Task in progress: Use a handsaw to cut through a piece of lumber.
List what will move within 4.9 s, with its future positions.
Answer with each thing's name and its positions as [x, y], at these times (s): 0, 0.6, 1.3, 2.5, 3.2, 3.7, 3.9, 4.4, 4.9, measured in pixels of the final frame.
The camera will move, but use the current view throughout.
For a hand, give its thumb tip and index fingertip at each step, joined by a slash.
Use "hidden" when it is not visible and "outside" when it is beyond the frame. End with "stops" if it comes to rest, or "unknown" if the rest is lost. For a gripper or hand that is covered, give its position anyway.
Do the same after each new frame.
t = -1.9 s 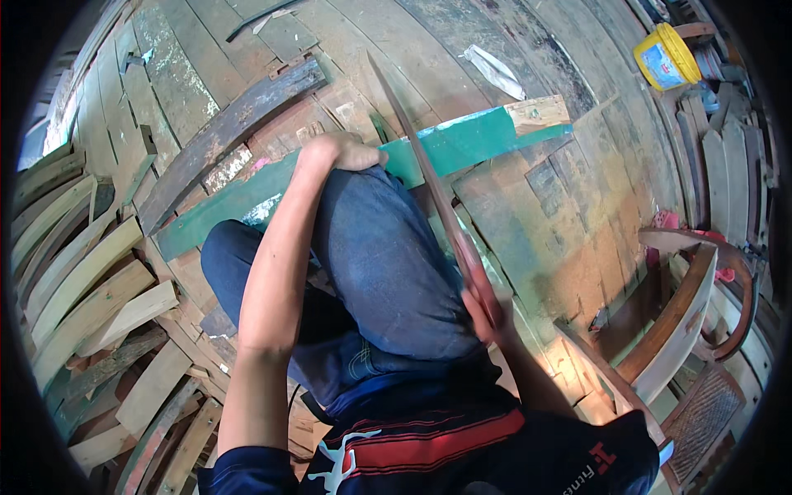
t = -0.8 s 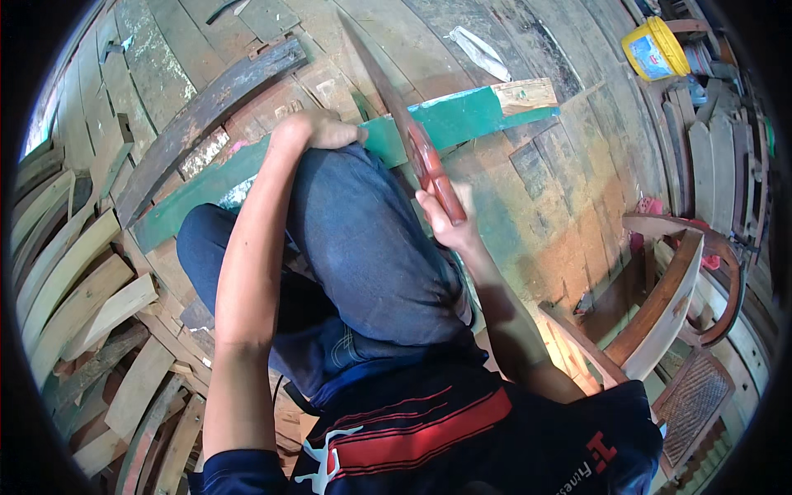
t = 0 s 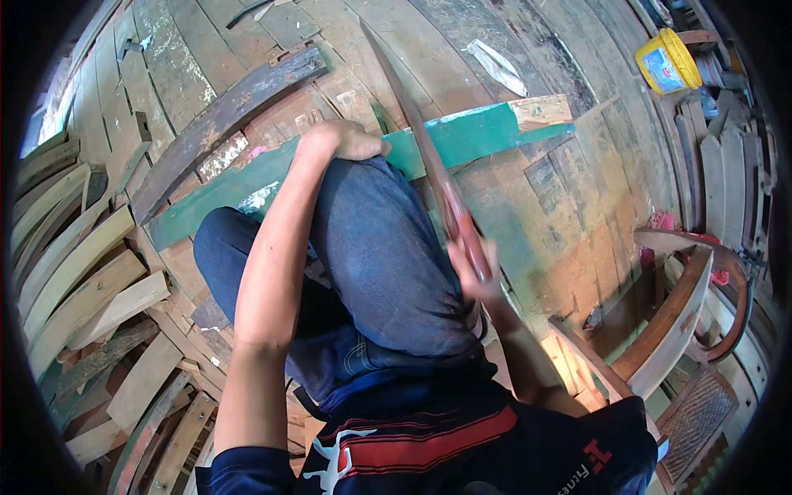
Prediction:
handsaw with red-brown handle: [433, 167] [418, 135] [443, 210] [423, 136] [446, 223] [441, 222] [418, 140] [425, 134] [390, 90]
left hand: [382, 152]/[359, 147] [383, 154]/[355, 148] [377, 155]/[352, 151] [385, 158]/[357, 154] [378, 159]/[346, 153] [374, 167]/[344, 157] [375, 163]/[350, 154] [385, 155]/[359, 146] [380, 50]/[403, 81]
right hand: [449, 247]/[455, 217] [444, 218]/[451, 229] [467, 302]/[475, 269] [437, 228]/[445, 240] [471, 324]/[483, 291] [458, 308]/[460, 309] [439, 214]/[448, 222] [447, 201]/[454, 207] [416, 223]/[425, 220]

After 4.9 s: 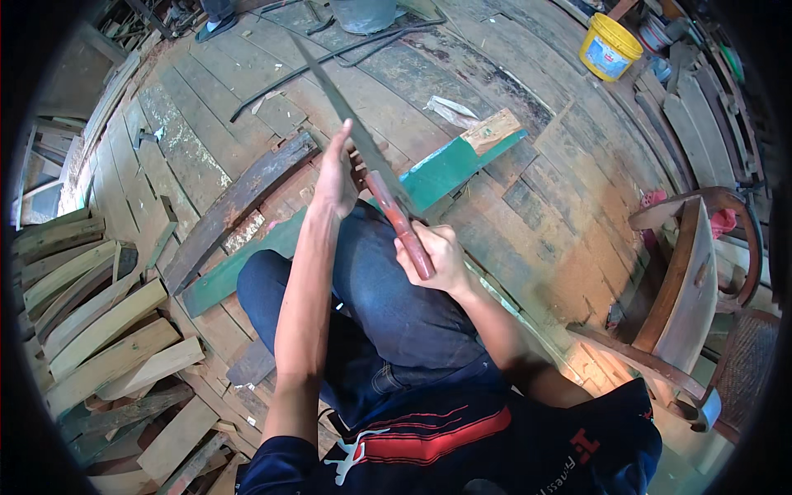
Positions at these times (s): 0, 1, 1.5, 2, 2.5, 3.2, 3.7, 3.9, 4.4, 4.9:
handsaw with red-brown handle: [363, 151] [515, 182] [471, 172] [431, 197] [432, 204] [432, 215] [416, 222] [419, 224] [415, 222] [423, 233]
lumber piece with green-painted face: [415, 188] [406, 193] [369, 179] [378, 187] [386, 193] [385, 197] [382, 213] [383, 213] [386, 214] [391, 216]
left hand: [350, 124]/[377, 144] [331, 255]/[323, 234] [310, 239]/[286, 211] [294, 241]/[288, 230] [300, 245]/[293, 232] [306, 256]/[297, 217] [308, 252]/[298, 222] [312, 264]/[304, 237] [316, 275]/[312, 263] [315, 278]/[312, 266]
right hand: [400, 245]/[407, 241] [535, 257]/[536, 266] [507, 258]/[513, 265] [481, 284]/[490, 290] [480, 285]/[489, 287] [479, 295]/[487, 296] [457, 298]/[464, 300] [455, 299]/[461, 299] [466, 298]/[470, 298] [469, 305]/[461, 291]

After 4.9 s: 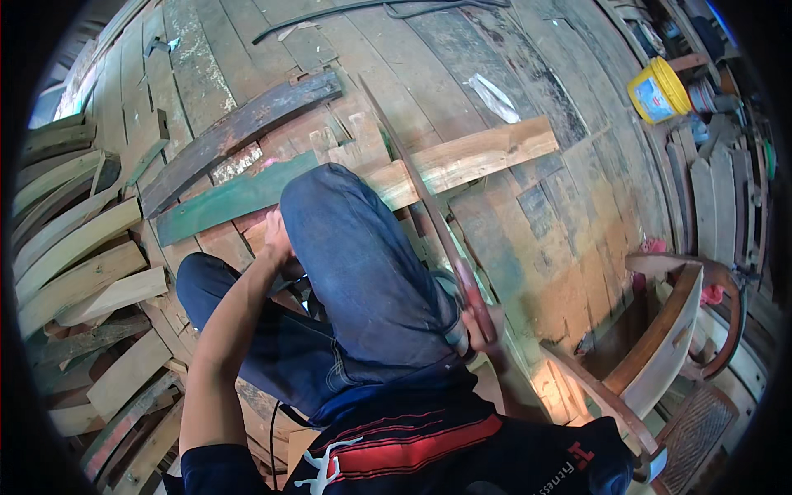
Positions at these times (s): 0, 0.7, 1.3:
handsaw with red-brown handle: [433, 213] [415, 164] [435, 191]
left hand: [301, 231]/[299, 217] [303, 235]/[301, 229] [281, 199]/[271, 189]
right hand: [462, 301]/[458, 285] [455, 258]/[451, 258] [480, 288]/[488, 296]

